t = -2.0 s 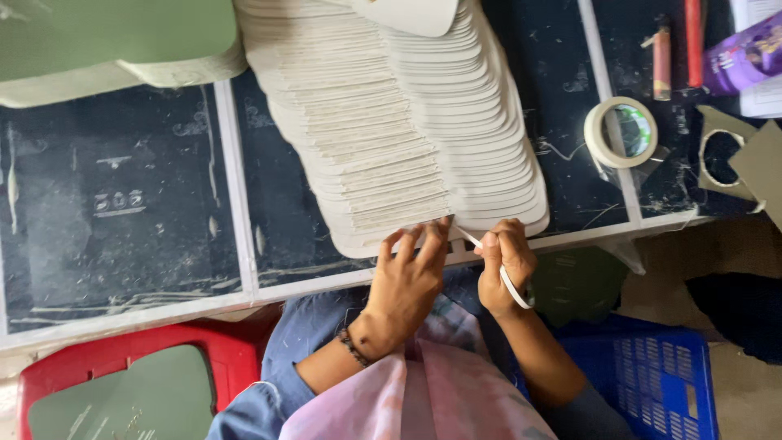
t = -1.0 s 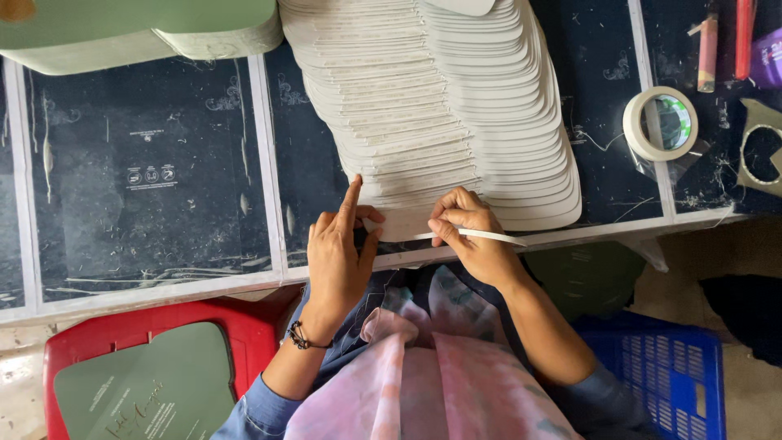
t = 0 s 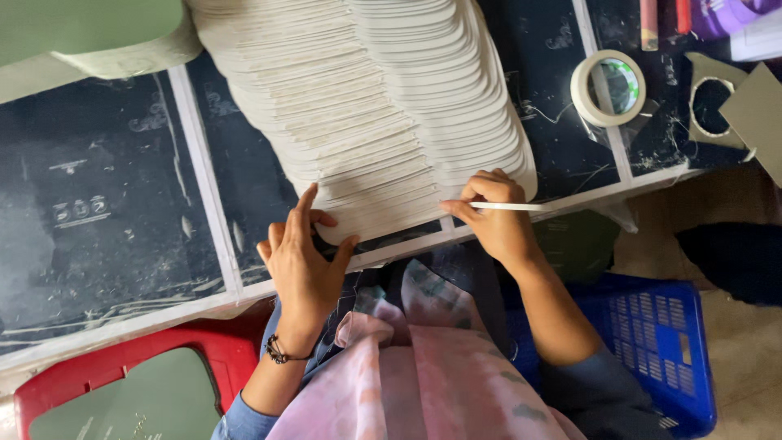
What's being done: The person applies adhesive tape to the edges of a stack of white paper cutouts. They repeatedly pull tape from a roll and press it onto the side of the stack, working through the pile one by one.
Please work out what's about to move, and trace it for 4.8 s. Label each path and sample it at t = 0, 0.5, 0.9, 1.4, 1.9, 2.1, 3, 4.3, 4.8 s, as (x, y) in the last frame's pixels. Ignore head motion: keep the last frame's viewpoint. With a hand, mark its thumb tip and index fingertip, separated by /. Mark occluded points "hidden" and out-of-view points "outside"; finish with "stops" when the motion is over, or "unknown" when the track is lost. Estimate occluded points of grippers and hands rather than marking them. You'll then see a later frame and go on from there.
thin, nearly used-up tape roll: (506, 207) (507, 216) (513, 225) (506, 238) (512, 238) (514, 236) (440, 235) (459, 233) (461, 223)
left hand: (358, 248)/(314, 189) (359, 241)/(363, 220) (441, 260)/(454, 228) (415, 268)/(440, 241) (431, 251)/(426, 211) (436, 249)/(433, 201) (330, 242)/(314, 196) (350, 241)/(354, 217) (399, 268)/(395, 226)
right hand: (440, 204)/(467, 208) (438, 204)/(466, 210) (456, 226)/(468, 210) (467, 192)/(463, 199) (461, 196)/(455, 195) (465, 190)/(473, 193) (369, 223)/(386, 245) (406, 219)/(424, 220) (414, 230)/(418, 210)

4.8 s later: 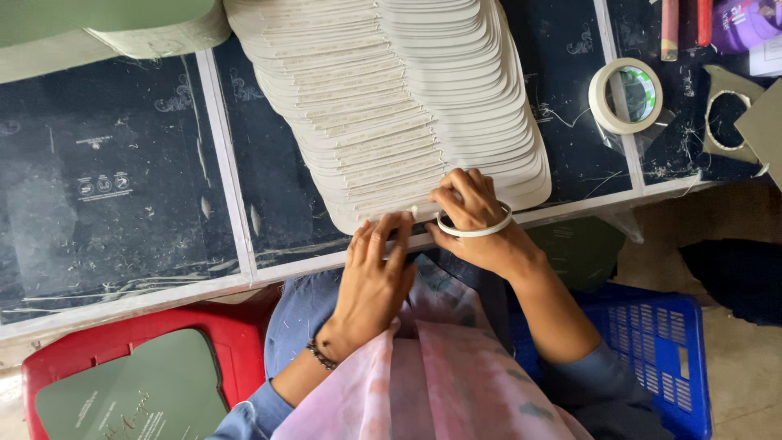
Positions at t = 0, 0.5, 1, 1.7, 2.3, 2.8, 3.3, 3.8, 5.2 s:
thin, nearly used-up tape roll: (474, 220) (485, 210) (517, 191) (716, 4) (692, 33) stops
white tape roll: (627, 95) (627, 95) (627, 95) (627, 95) (631, 90) (599, 130) (605, 153) (702, 211) (581, 193)
white tape roll: (623, 98) (623, 98) (623, 98) (623, 98) (629, 94) (603, 132) (613, 153) (700, 211) (591, 194)
clear plastic wrapper: (643, 133) (643, 133) (643, 133) hidden hidden (617, 185) (611, 201) (621, 257) hidden
left hand: (412, 260)/(411, 218) (409, 253)/(420, 223) (406, 251)/(423, 215) (332, 205)/(335, 174) (333, 205)/(338, 179) (559, 154)/(573, 90) (609, 197)/(608, 107) (577, 250)/(616, 197) (578, 234)/(579, 153)
right hand: (428, 223)/(434, 203) (488, 202)/(466, 250) (532, 203)/(524, 247) (678, 38)/(664, 44) (612, 124)/(616, 123) (599, 172)/(623, 136) (592, 199)/(607, 175) (735, 248)/(757, 227) (565, 233)/(585, 211)

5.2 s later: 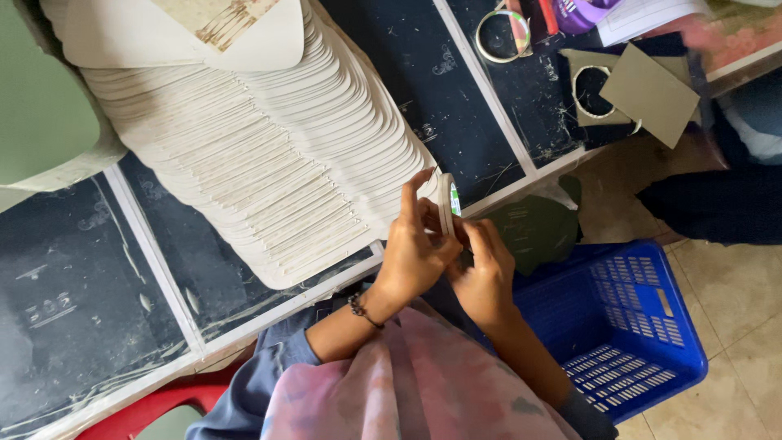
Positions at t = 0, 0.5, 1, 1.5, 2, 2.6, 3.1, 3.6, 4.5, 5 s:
white tape roll: (444, 205) (430, 204) (405, 209) (355, 238) (331, 276) (340, 283) (317, 281) (325, 261) (388, 267) (416, 249)
white tape roll: (452, 204) (445, 201) (481, 192) (526, 76) (512, 98) stops
small metal cutting blade: hidden hidden hidden (332, 201) (351, 236) (321, 247) hidden hidden hidden hidden
left hand: (451, 241)/(432, 172) (436, 239)/(421, 178) (410, 224)/(391, 179) (318, 220)/(329, 199) (345, 277)/(349, 236) (317, 283)/(321, 248) (332, 290)/(297, 237) (324, 281)/(309, 237) (342, 282)/(342, 259) (311, 288)/(307, 262)
right hand: (447, 240)/(452, 219) (428, 249)/(443, 218) (514, 200)/(506, 187) (479, 128)/(487, 98) (343, 265)/(355, 283) (378, 261)/(381, 277) (351, 282)/(348, 280) (337, 280)/(340, 276) (356, 273)/(362, 261) (359, 244)/(367, 256)

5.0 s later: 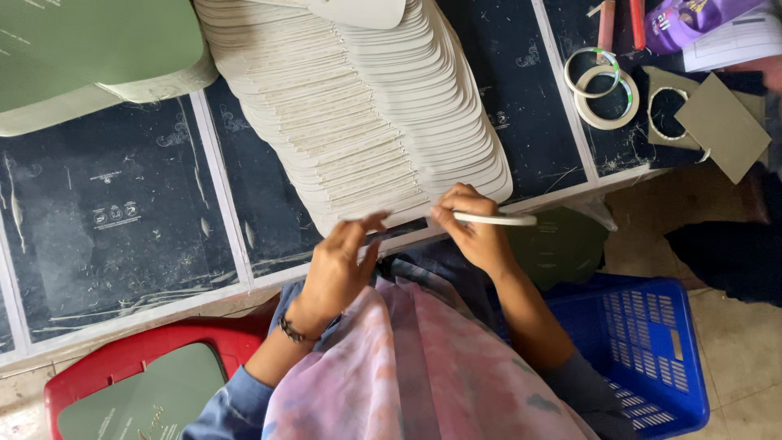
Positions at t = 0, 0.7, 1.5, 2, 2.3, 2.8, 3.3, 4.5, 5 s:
white tape roll: (494, 220) (469, 209) (496, 202) (496, 224) (491, 236) (485, 217) (490, 227) (422, 242) (489, 223)
left hand: (379, 240)/(385, 212) (390, 256)/(394, 218) (391, 247)/(401, 215) (412, 266)/(423, 241) (396, 266)/(422, 239) (400, 261)/(417, 237) (424, 246)/(419, 199) (344, 241)/(320, 194) (346, 239)/(327, 201)
right hand: (431, 208)/(436, 221) (410, 210)/(421, 216) (433, 205)/(454, 206) (447, 205)/(455, 204) (451, 200)/(446, 202) (443, 186)/(445, 193) (443, 185)/(450, 166) (364, 218)/(377, 231) (431, 203)/(449, 203)

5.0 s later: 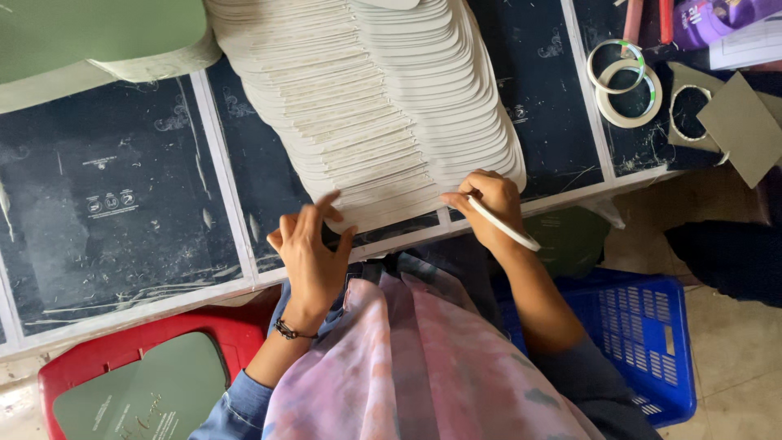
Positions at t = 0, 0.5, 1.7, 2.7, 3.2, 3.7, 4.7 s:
white tape roll: (503, 222) (507, 232) (503, 243) (439, 242) (502, 227) (508, 236) (511, 235)
left hand: (355, 235)/(338, 195) (433, 251)/(451, 225) (434, 236)/(431, 193) (357, 234)/(331, 180) (375, 233)/(377, 213) (418, 258)/(433, 235) (438, 245)/(433, 196)
right hand: (444, 199)/(462, 200) (440, 212)/(466, 201) (460, 200)/(471, 214) (383, 215)/(405, 225) (444, 197)/(469, 201) (468, 194)/(467, 203) (463, 188)/(467, 166)

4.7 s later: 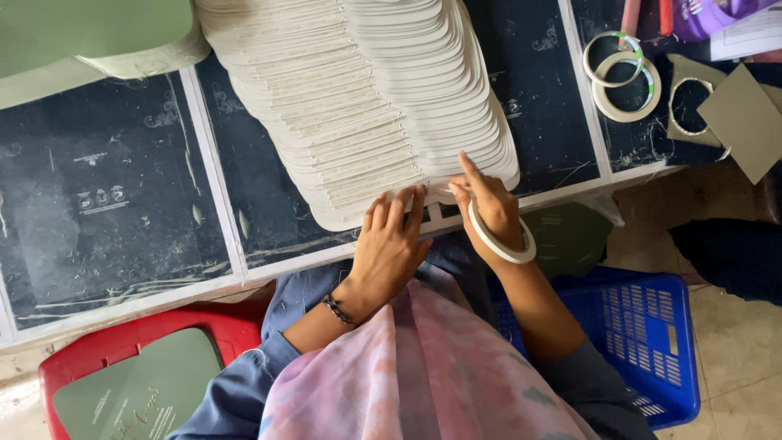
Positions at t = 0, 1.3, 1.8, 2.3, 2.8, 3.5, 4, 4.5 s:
white tape roll: (501, 231) (437, 233) (494, 221) (502, 227) (488, 224) (499, 254) (439, 233) (462, 229)
left hand: (429, 241)/(422, 192) (350, 232)/(319, 174) (354, 230)/(336, 185) (421, 254)/(437, 231) (409, 258)/(429, 228) (420, 234)/(422, 193) (316, 225)/(304, 181) (349, 232)/(303, 175)
right hand: (453, 184)/(457, 161) (379, 207)/(394, 219) (434, 196)/(455, 197) (451, 200)/(462, 193) (449, 176)/(445, 180) (465, 206)/(463, 218) (376, 208)/(387, 226) (400, 202)/(419, 208)

